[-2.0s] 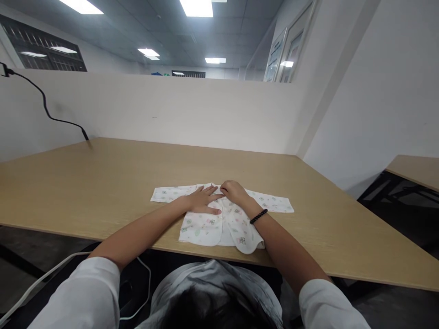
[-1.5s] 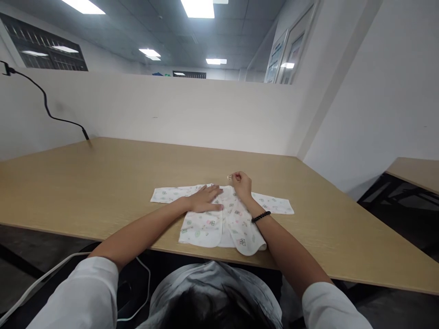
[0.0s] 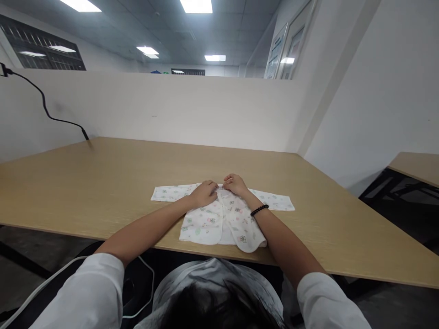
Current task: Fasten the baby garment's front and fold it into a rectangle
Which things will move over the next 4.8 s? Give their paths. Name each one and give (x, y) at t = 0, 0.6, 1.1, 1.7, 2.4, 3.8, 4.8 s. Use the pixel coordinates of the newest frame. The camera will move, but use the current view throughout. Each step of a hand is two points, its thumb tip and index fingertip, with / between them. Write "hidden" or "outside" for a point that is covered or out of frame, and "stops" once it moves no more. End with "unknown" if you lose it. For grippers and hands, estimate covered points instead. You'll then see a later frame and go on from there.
left hand: (215, 195)/(220, 191) (216, 194)/(222, 191) (216, 194)/(222, 191) (219, 197)/(222, 191) (219, 198)/(222, 191) (219, 198)/(222, 190) (212, 183)/(216, 186)

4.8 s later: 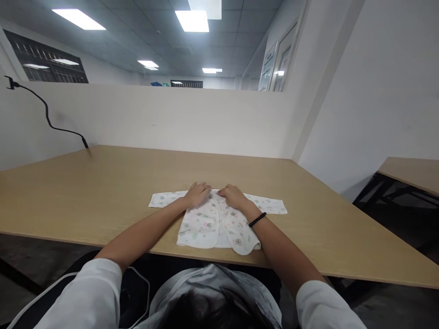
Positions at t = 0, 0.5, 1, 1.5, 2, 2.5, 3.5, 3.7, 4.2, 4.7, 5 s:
white patterned baby shirt: (219, 216) (219, 215) (219, 212) (220, 209) (221, 215) (220, 214) (217, 207) (218, 207) (218, 207) (219, 208) (218, 212)
left hand: (209, 188)/(213, 191) (207, 189)/(208, 188) (203, 187)/(203, 187) (203, 183)/(202, 180) (216, 200)/(214, 200) (223, 208)/(221, 202) (205, 204)/(199, 203) (189, 233)/(190, 222) (210, 204)/(200, 204) (210, 200)/(208, 189) (214, 195)/(217, 196)

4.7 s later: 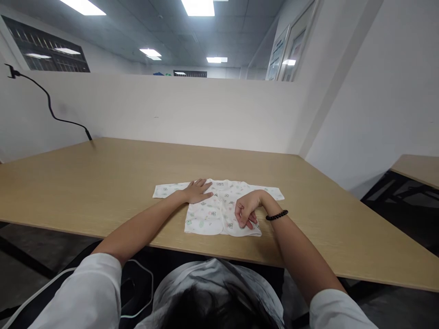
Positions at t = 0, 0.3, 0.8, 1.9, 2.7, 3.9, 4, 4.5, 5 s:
left hand: (213, 196)/(212, 185) (218, 191)/(220, 193) (214, 191)/(218, 192) (215, 192)/(215, 192) (214, 192)/(215, 193) (215, 190)/(213, 194) (215, 190)/(213, 194) (215, 192)/(216, 191) (213, 193)/(218, 193)
right hand: (243, 229)/(244, 228) (222, 202)/(227, 204) (218, 193)/(220, 193) (220, 194)/(219, 193) (220, 194)/(220, 194) (219, 193)/(220, 196) (220, 192)/(220, 195) (222, 192)/(220, 192) (224, 194)/(219, 187)

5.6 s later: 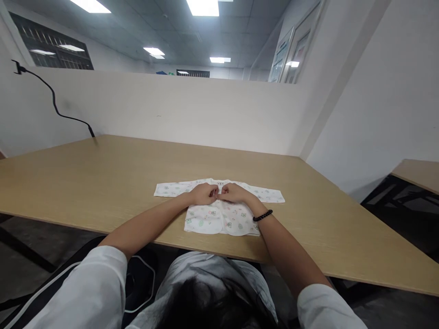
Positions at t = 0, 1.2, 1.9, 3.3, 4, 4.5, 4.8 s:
left hand: (214, 198)/(216, 197) (220, 197)/(219, 197) (218, 196)/(215, 198) (217, 196)/(214, 197) (217, 202)/(217, 203) (222, 205)/(218, 205) (221, 206)/(220, 204)

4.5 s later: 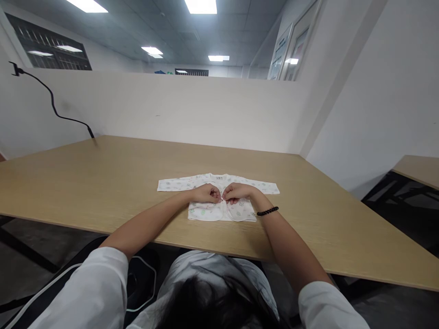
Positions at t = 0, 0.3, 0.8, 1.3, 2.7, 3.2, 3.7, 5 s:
left hand: (223, 204)/(219, 203) (222, 204)/(221, 203) (222, 204)/(217, 203) (223, 204)/(221, 201) (220, 203)/(217, 203) (221, 201)/(218, 201) (221, 201)/(218, 202) (219, 195)/(226, 185)

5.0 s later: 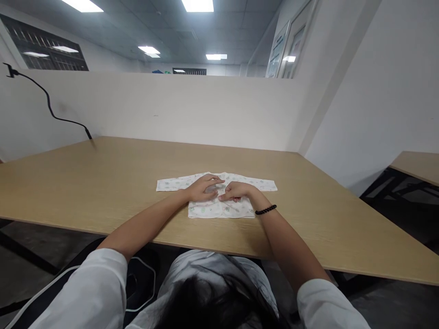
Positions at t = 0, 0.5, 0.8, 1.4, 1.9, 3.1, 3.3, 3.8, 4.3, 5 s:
white patterned baby shirt: (220, 195) (219, 195) (219, 195) (219, 195) (219, 195) (220, 195) (219, 197) (219, 196) (220, 196) (231, 194)
left hand: (218, 194)/(225, 184) (216, 200)/(222, 185) (215, 202)/(221, 188) (209, 185)/(211, 176) unknown
right hand: (218, 203)/(231, 199) (227, 228)/(233, 223) (210, 216)/(216, 214) (202, 218)/(201, 212) (192, 212)/(189, 213) (242, 221)/(245, 212) (237, 222)/(241, 214) (229, 197)/(236, 195) (242, 183)/(250, 178) (262, 182)/(267, 176)

